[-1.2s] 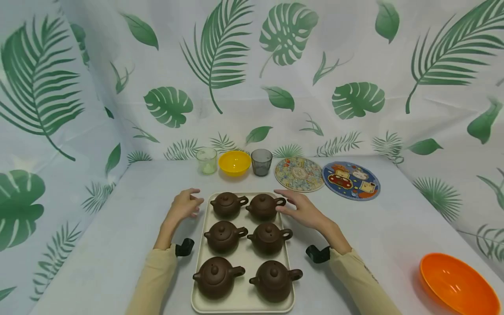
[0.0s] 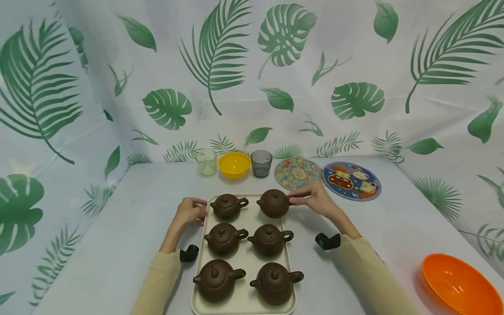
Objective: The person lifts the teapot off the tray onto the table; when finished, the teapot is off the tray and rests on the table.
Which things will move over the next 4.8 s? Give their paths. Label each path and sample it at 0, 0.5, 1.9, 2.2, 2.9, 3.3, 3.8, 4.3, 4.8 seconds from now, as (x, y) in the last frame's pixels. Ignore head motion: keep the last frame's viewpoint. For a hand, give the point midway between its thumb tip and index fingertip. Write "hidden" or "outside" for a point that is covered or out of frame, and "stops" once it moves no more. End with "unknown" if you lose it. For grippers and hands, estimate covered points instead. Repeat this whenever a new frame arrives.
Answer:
brown clay teapot: (273, 203) (330, 199) (341, 205) stops
brown clay teapot: (226, 207) (226, 207) (226, 207) (226, 207) (227, 207) (226, 207) (229, 204) (275, 193) (293, 202)
right hand: (297, 198) (355, 195) (345, 184) (297, 183) (249, 199) (247, 203) (251, 199) (297, 190) (315, 198)

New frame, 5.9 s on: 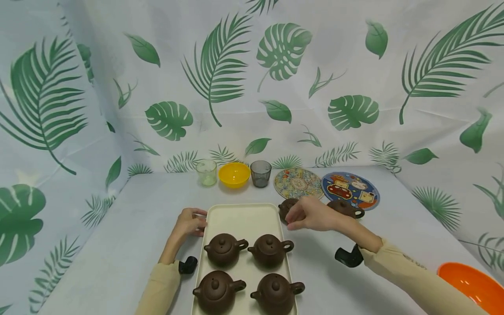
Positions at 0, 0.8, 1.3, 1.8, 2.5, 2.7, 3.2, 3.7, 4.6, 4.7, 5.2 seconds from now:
brown clay teapot: (269, 250) (268, 250) (274, 242) (322, 230) (349, 240) stops
right hand: (295, 224) (290, 247) (296, 236) (345, 226) (370, 236) (371, 236) (364, 227) (301, 225) (248, 248) (248, 248) (252, 245)

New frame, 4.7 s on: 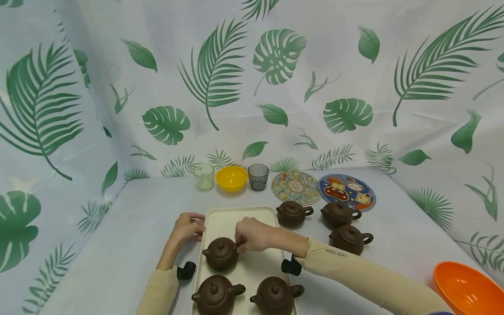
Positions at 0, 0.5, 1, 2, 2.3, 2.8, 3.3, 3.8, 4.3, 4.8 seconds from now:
brown clay teapot: (222, 254) (227, 255) (277, 238) (299, 241) stops
brown clay teapot: (275, 297) (275, 297) (275, 297) (275, 297) (275, 297) (275, 297) (274, 296) (274, 296) (281, 289) (339, 277)
right hand: (246, 251) (251, 248) (300, 234) (320, 236) (317, 232) (300, 268) (298, 295) (297, 293) (306, 282) (361, 270)

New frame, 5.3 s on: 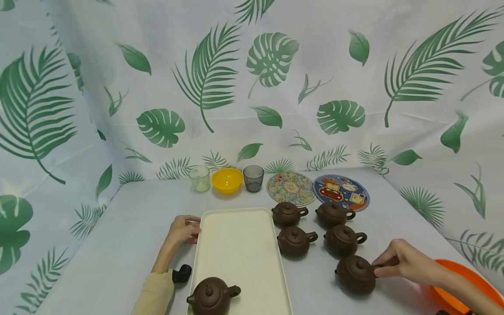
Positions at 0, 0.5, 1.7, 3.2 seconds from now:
brown clay teapot: (211, 297) (211, 297) (211, 297) (260, 279)
right hand: (378, 270) (379, 271) (247, 280) (284, 270)

